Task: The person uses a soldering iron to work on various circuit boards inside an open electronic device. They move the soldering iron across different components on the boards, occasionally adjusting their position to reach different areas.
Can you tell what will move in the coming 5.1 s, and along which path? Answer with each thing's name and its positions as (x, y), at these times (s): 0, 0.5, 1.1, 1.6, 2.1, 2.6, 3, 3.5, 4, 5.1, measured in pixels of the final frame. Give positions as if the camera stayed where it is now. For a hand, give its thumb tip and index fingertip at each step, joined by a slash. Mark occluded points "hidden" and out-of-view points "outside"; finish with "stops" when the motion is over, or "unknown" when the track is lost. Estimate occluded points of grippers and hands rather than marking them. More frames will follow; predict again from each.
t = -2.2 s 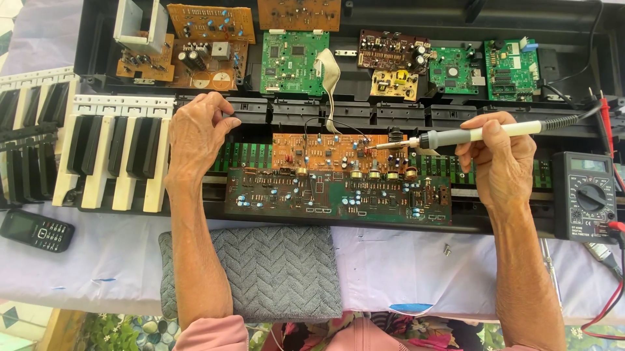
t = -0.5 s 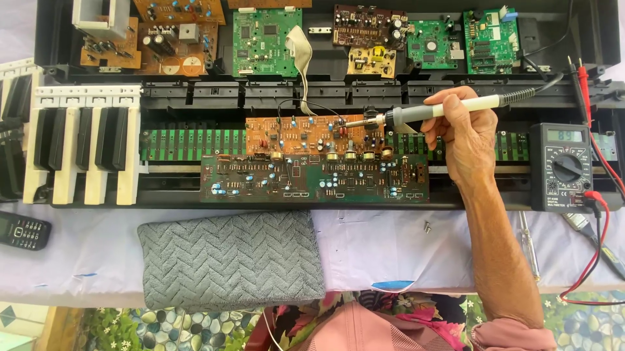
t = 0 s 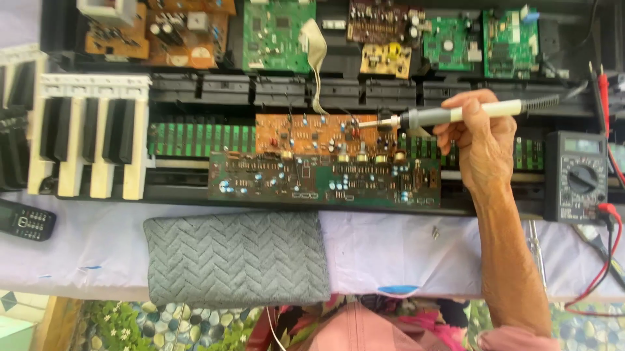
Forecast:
grey and white soldering iron: (447, 115) (459, 117) (454, 122) (437, 131) (440, 129) (438, 130) (431, 133) (429, 137) (432, 137) (468, 131)
right hand: (470, 100)/(449, 109) (481, 99)/(457, 110) (477, 103)/(454, 114) (457, 118)/(438, 124) (461, 115)/(441, 122) (458, 116)/(439, 122) (452, 122)/(435, 124) (447, 131)/(431, 129) (453, 130)/(436, 129) (493, 113)/(467, 124)

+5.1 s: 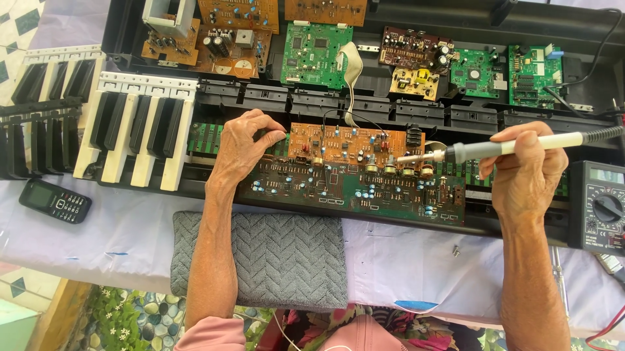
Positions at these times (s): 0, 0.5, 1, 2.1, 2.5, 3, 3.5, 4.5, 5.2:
grey and white soldering iron: (498, 148) (465, 161) (471, 163) (477, 161) (481, 159) (475, 160) (463, 161) (487, 155) (478, 154)
right hand: (525, 132)/(496, 142) (486, 144)/(465, 155) (490, 145)/(469, 157) (496, 144)/(475, 156) (501, 141)/(480, 155) (495, 142)/(473, 154) (484, 146)/(462, 154) (511, 139)/(486, 150) (503, 139)/(478, 148)

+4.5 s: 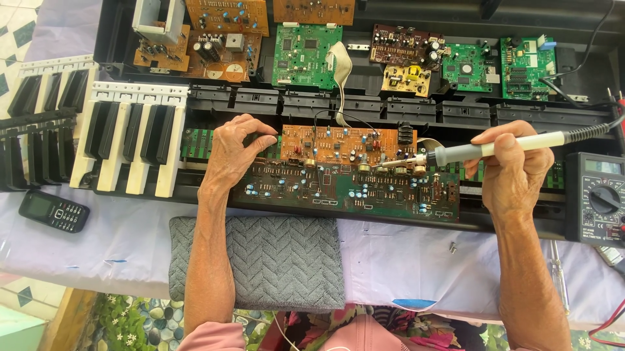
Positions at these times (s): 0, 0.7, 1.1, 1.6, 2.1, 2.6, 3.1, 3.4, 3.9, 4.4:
grey and white soldering iron: (478, 151) (469, 150) (490, 144) (482, 147) (482, 145) (476, 139) (466, 140) (466, 139) (452, 152) (434, 154)
right hand: (501, 134)/(478, 146) (493, 135)/(470, 144) (516, 126)/(491, 139) (505, 127)/(482, 142) (505, 126)/(480, 140) (503, 126)/(479, 132) (488, 131)/(467, 133) (488, 130)/(468, 132) (473, 147)/(454, 145) (452, 152)/(433, 147)

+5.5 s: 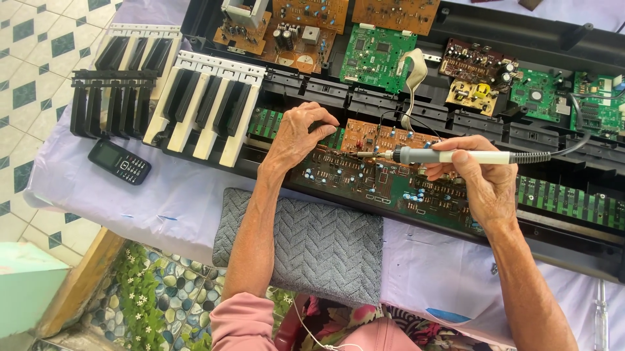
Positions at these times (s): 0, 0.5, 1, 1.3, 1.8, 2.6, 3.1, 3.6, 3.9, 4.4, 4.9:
grey and white soldering iron: (437, 156) (451, 152) (449, 153) (448, 154) (465, 150) (475, 149) (467, 153) (465, 154) (481, 158) (486, 161) (472, 170)
right hand: (457, 152)/(438, 150) (473, 148)/(452, 145) (468, 153)/(450, 146) (469, 152)/(451, 146) (486, 146)/(469, 142) (497, 145)/(478, 142) (486, 153)/(472, 143) (485, 153)/(472, 148) (504, 148)/(481, 151) (511, 147)/(486, 154) (496, 158)/(472, 161)

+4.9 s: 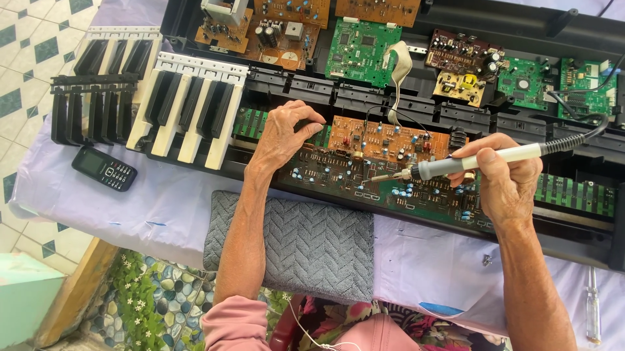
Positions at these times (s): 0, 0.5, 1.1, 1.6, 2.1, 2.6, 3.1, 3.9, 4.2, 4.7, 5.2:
grey and white soldering iron: (459, 164) (456, 166) (440, 169) (436, 171) (438, 168) (420, 150) (393, 155) (387, 162) (383, 168) (384, 175) (375, 177)
left hand: (321, 126)/(323, 126) (321, 126)/(323, 125) (320, 126)/(323, 126) (321, 126)/(323, 126) (320, 126)/(323, 125) (315, 121)/(320, 122) (311, 112)/(314, 113) (298, 101)/(310, 100) (299, 103)/(310, 102) (302, 106)/(308, 102) (305, 108)/(310, 103)
right hand: (481, 150)/(459, 154) (478, 151)/(456, 157) (460, 159)/(439, 160) (455, 163)/(437, 162) (458, 158)/(439, 159) (439, 140)/(423, 141) (411, 158)/(393, 146) (403, 167)/(387, 153) (401, 172)/(385, 157) (402, 175)/(385, 164) (393, 179)/(375, 168)

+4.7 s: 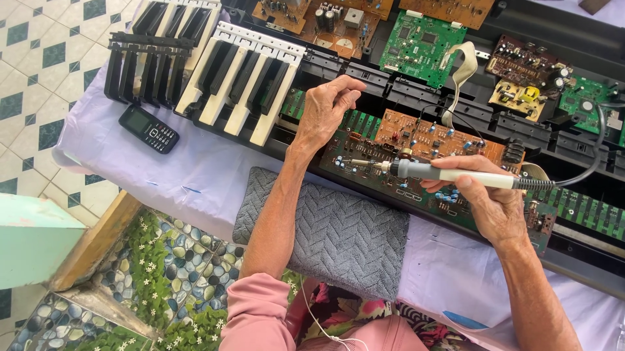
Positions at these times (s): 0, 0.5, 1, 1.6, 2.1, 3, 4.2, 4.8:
grey and white soldering iron: (437, 174) (426, 174) (433, 177) (553, 150) (548, 155) (572, 161) (576, 162) (618, 165)
right hand: (460, 176)/(438, 163) (446, 179)/(427, 165) (455, 180)/(437, 167) (559, 147)/(551, 141) (558, 153)/(549, 146) (591, 149)/(565, 154) (595, 152)/(573, 156) outside/(616, 159)

